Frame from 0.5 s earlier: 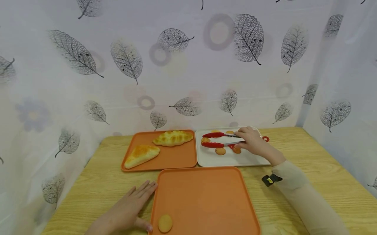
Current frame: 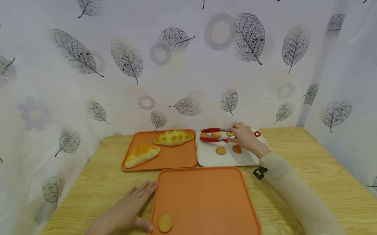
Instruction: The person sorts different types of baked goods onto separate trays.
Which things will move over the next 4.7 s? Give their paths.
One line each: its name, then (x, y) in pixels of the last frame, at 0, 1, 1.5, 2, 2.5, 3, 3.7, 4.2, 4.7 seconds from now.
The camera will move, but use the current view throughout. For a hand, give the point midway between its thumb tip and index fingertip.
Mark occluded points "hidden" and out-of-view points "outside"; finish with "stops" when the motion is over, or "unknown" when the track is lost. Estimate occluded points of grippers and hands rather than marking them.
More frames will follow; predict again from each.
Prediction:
red and steel tongs: (227, 135) (228, 141) (220, 159) (208, 187) (197, 203) (193, 204) (200, 196) (213, 171) (224, 154)
plain round golden cookie: (166, 223) (166, 223) (166, 223) (166, 223) (166, 223) (166, 223) (172, 213) (183, 181) (196, 159)
right hand: (228, 135) (231, 142) (224, 160) (213, 186) (202, 202) (198, 203) (205, 194) (218, 171) (227, 155)

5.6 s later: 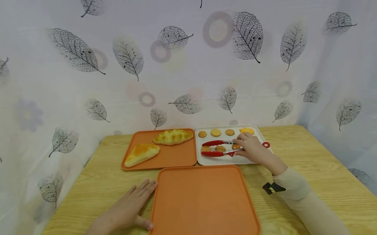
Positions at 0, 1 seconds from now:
red and steel tongs: (232, 148) (251, 149)
right hand: (234, 149) (254, 151)

